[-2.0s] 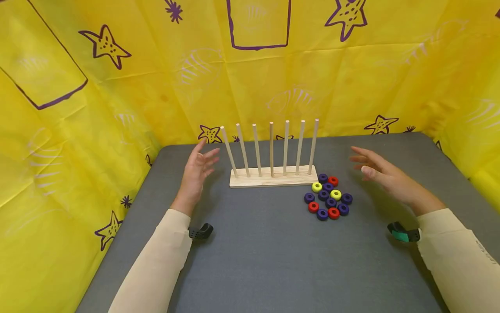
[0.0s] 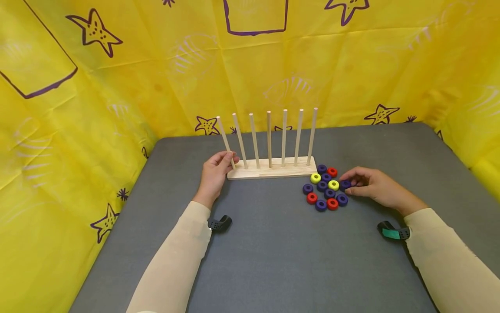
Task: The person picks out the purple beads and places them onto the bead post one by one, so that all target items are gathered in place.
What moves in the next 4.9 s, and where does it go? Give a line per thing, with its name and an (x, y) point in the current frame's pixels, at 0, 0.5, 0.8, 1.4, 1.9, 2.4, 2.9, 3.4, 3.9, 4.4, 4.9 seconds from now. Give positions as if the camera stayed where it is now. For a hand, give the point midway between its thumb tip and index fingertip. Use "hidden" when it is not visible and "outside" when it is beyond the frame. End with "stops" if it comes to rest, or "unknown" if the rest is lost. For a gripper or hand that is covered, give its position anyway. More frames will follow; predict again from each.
purple ring bead: (345, 184) (346, 181) (346, 179) (345, 173) (339, 169) (330, 158) (318, 146) (309, 133) (298, 120) (291, 112) (285, 111)
right hand: (342, 186) (343, 183) (343, 181) (341, 175) (336, 172) (327, 161) (314, 150) (305, 135) (295, 123) (286, 114) (280, 113)

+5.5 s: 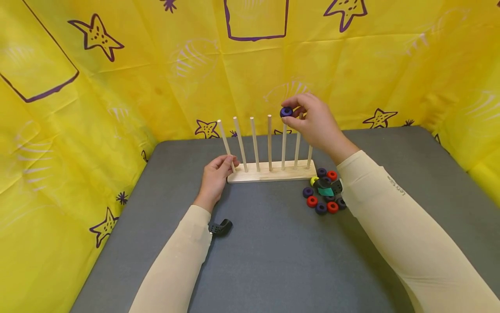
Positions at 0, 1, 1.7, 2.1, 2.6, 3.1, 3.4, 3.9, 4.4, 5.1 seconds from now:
purple ring bead: (286, 112) (285, 116) (283, 168) stops
right hand: (281, 113) (280, 115) (281, 115) (282, 108) (295, 97) (310, 94) (318, 95) (330, 109) (331, 128) (328, 146)

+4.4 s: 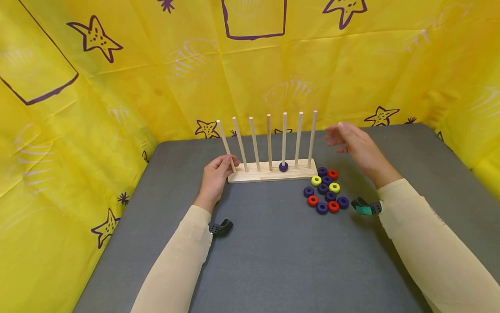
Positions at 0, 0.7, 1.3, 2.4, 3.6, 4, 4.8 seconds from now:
purple ring bead: (323, 171) (323, 171) (323, 171) (325, 162) (326, 155) (326, 155) (326, 147)
right hand: (332, 127) (328, 145) (321, 164) (322, 160) (323, 156) (321, 155) (322, 147)

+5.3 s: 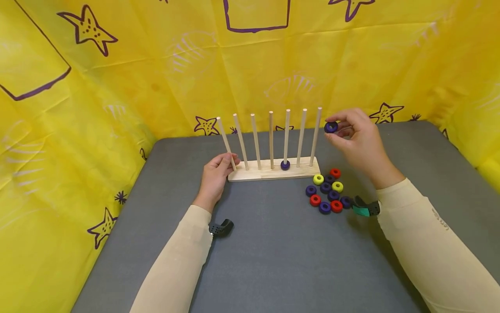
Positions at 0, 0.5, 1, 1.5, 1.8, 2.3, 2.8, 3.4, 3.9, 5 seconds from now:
purple ring bead: (330, 127) (325, 113) (310, 109) (298, 110) (292, 109) (289, 110) (288, 110) (285, 161) stops
right hand: (326, 128) (319, 114) (305, 109) (292, 109) (286, 110) (284, 111) (282, 111) (281, 113) (283, 105) (312, 87)

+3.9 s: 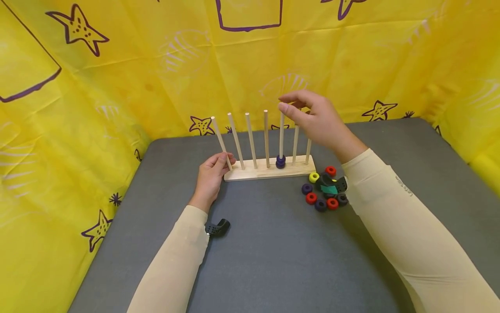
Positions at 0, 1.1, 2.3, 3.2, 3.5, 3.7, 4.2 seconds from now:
right hand: (277, 103) (306, 85) (318, 98) (332, 118) (334, 133) (336, 140) (341, 153)

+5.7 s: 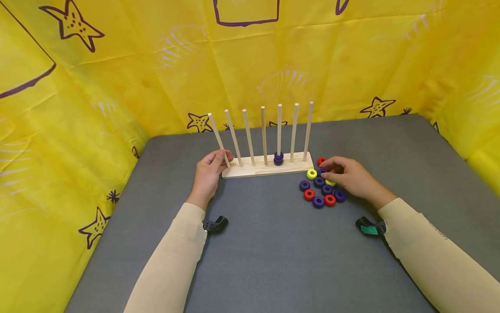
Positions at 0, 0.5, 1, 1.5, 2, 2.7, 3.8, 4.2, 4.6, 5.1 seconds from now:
purple ring bead: (322, 172) (323, 172) (324, 169) (326, 168) (326, 165) (327, 159) (317, 130) (311, 119) (300, 113) (288, 108)
right hand: (320, 172) (319, 172) (321, 169) (322, 169) (322, 167) (322, 161) (314, 132) (308, 121) (297, 114) (283, 109)

